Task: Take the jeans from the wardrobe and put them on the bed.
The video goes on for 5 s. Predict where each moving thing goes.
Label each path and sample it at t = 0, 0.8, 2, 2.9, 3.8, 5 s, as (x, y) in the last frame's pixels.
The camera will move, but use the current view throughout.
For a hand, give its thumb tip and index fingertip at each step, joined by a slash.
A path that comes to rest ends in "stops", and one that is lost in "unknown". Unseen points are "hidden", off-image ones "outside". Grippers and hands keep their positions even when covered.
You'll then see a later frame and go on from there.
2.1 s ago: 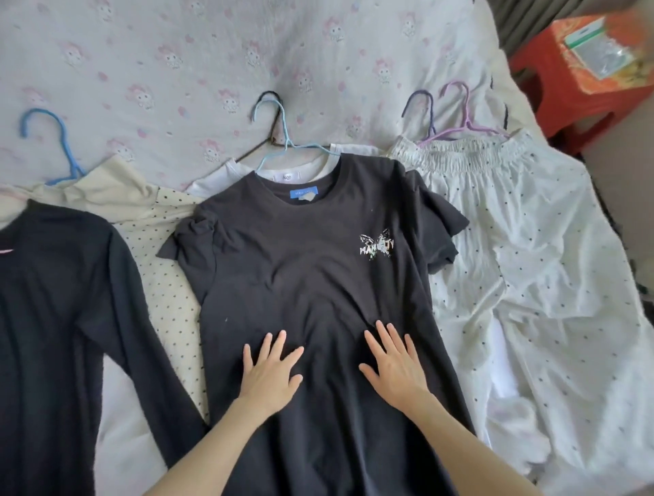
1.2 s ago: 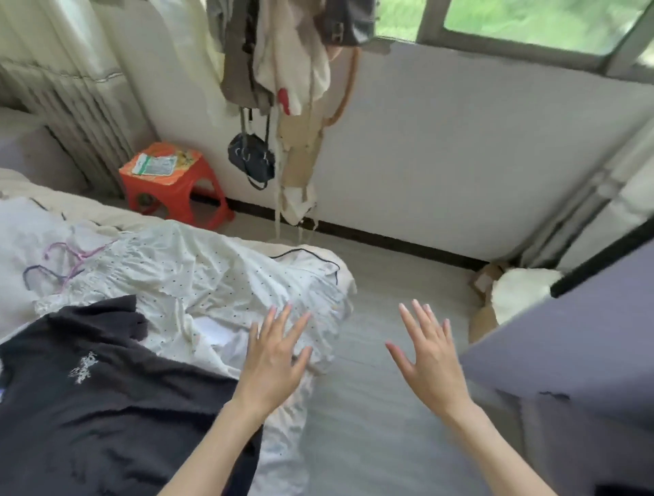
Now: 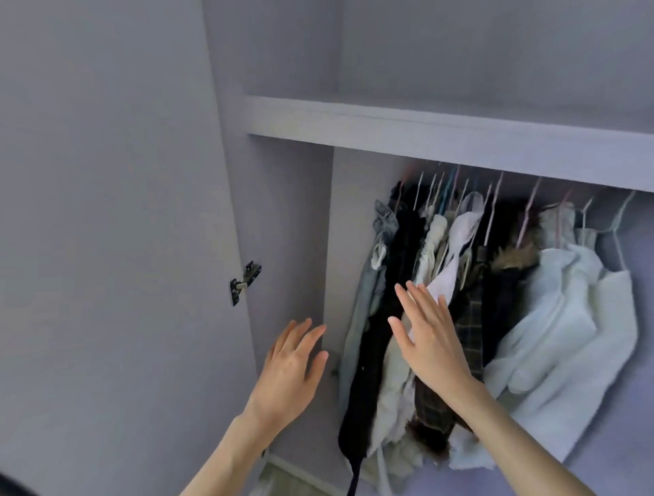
blue jeans on a pink hanger: (363, 302) (390, 277) (375, 274) (351, 369) outside hidden
left hand: (326, 347)/(323, 319) (399, 231)/(391, 216) (372, 200)/(376, 200) (346, 321)/(343, 326) outside unknown
right hand: (392, 315)/(397, 290) (418, 228)/(414, 224) (414, 229)/(410, 221) (320, 277)/(318, 278) outside unknown

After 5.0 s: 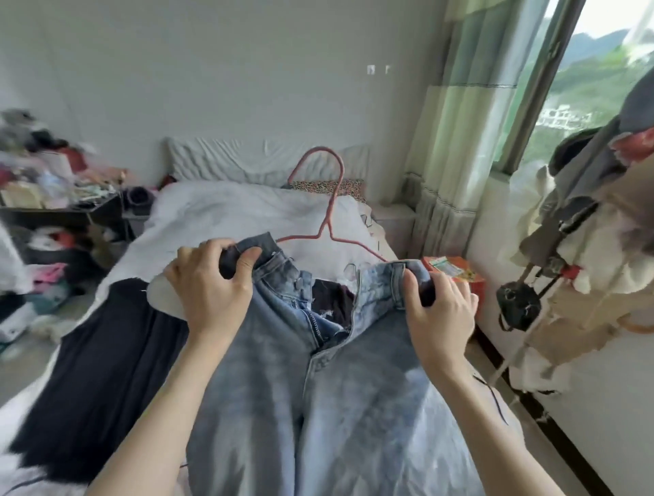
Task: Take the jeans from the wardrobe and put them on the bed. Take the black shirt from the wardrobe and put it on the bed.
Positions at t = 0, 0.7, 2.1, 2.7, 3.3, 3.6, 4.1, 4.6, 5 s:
blue jeans on a pink hanger: (317, 399) (202, 244) (241, 310) (241, 350) (241, 350) (241, 350) hidden hidden hidden
left hand: (257, 245)/(239, 250) (154, 148)/(146, 157) (225, 264)/(224, 263) (230, 318)/(231, 312) (248, 304)/(255, 301) (305, 324)/(318, 316) outside unknown
right hand: (411, 271)/(420, 297) (260, 161)/(272, 177) (263, 266)/(271, 266) (248, 316)/(259, 320) (278, 317)/(296, 316) (339, 350)/(364, 343) outside unknown

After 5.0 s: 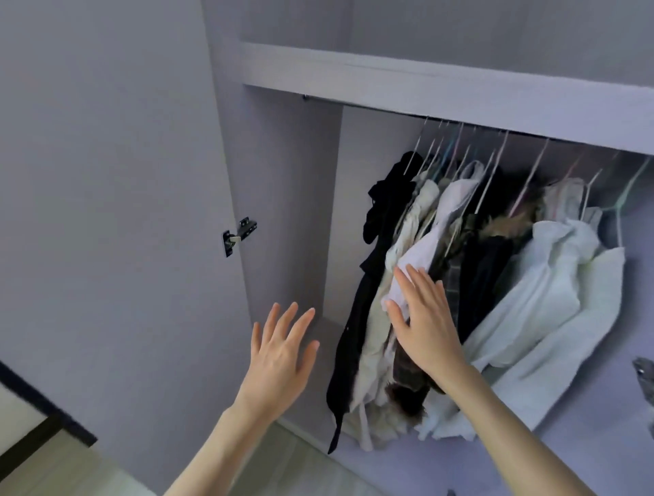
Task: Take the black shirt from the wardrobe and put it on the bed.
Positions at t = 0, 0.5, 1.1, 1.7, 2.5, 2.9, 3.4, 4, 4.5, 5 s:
black shirt with metal eyelets on a white hanger: (370, 281) (370, 281) (369, 257) (370, 247) (334, 315) (360, 374) (294, 446) outside hidden hidden
left hand: (314, 343)/(311, 303) (374, 234)/(374, 215) (378, 193)/(375, 174) (378, 167)/(376, 171) (329, 273)/(322, 267) (265, 326)/(271, 326) (109, 495)/(89, 458) unknown
right hand: (390, 298)/(395, 267) (403, 206)/(401, 195) (418, 216)/(419, 212) (421, 218)/(419, 210) (328, 224)/(321, 226) (302, 282)/(311, 292) (171, 398)/(223, 403) outside unknown

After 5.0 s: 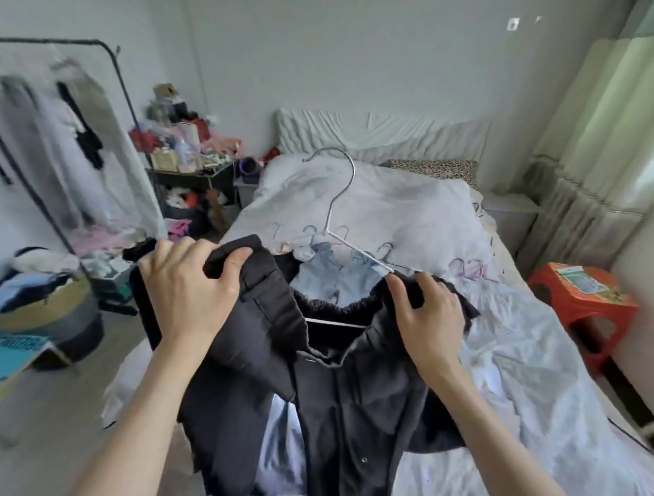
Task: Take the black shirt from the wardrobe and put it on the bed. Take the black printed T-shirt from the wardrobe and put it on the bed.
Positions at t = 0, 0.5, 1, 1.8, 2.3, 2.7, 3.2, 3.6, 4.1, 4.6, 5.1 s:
black shirt with metal eyelets on a white hanger: (312, 394) (240, 290) (240, 247) (259, 280) (255, 309) (255, 309) (255, 309) hidden hidden hidden hidden
left hand: (243, 244)/(213, 262) (176, 170)/(150, 188) (213, 167)/(200, 174) (249, 237)/(247, 239) (247, 320)/(247, 322) (259, 301)/(263, 295) (323, 323)/(340, 319) (499, 473)/(522, 466) outside unknown
right hand: (391, 274)/(407, 297) (295, 195)/(305, 211) (286, 179)/(293, 189) (304, 239)/(307, 243) (282, 310)/(292, 306) (284, 320)/(296, 308) (357, 364)/(372, 375) outside unknown

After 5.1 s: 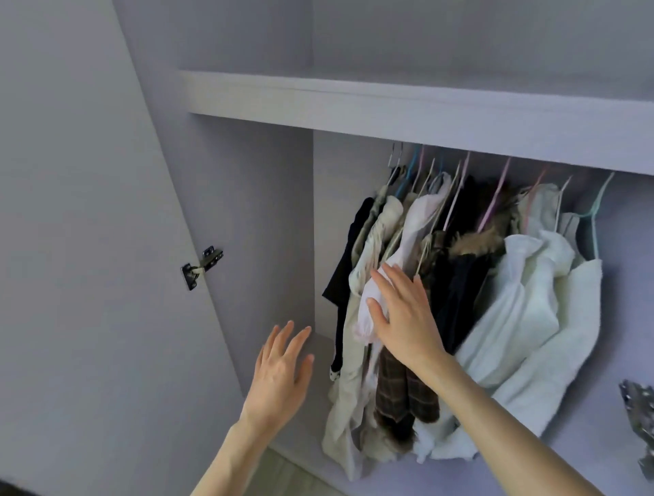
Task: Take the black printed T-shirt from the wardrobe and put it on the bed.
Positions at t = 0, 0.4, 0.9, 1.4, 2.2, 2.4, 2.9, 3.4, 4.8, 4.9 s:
black printed T-shirt with star-patterned collar: (344, 276) (344, 276) (341, 279) (341, 262) (297, 338) (292, 363) (298, 380) (268, 424) hidden hidden
left hand: (309, 352)/(306, 322) (343, 245)/(342, 224) (358, 212)/(358, 200) (344, 194)/(345, 187) (281, 303)/(280, 292) (272, 311)/(280, 313) (254, 304)/(256, 309) (164, 394)/(172, 401) unknown
right hand: (372, 295)/(373, 272) (369, 225)/(372, 211) (388, 234)/(392, 224) (391, 230)/(392, 226) (290, 249)/(285, 253) (283, 270)/(280, 269) (294, 292)/(301, 308) (259, 329)/(260, 336) unknown

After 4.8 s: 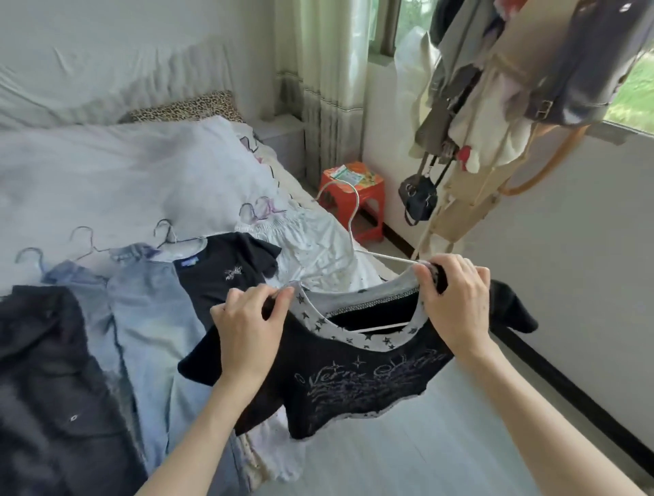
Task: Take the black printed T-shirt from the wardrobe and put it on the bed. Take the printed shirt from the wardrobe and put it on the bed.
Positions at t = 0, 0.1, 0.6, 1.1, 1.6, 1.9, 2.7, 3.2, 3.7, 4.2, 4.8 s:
black printed T-shirt with star-patterned collar: (353, 373) (347, 342) (329, 270) (307, 253) (303, 263) (306, 269) (309, 246) (309, 246) hidden hidden hidden
left hand: (291, 288)/(280, 302) (281, 257)/(272, 272) (263, 201)/(257, 211) (256, 202)/(252, 210) (259, 225)/(254, 233) (259, 240)/(256, 233) (361, 225)/(365, 217) (636, 397)/outside outside unknown
right hand: (420, 262)/(426, 268) (401, 229)/(407, 236) (341, 178)/(346, 183) (317, 188)/(313, 189) (305, 208)/(305, 213) (305, 224)/(307, 219) (397, 228)/(414, 218) outside unknown

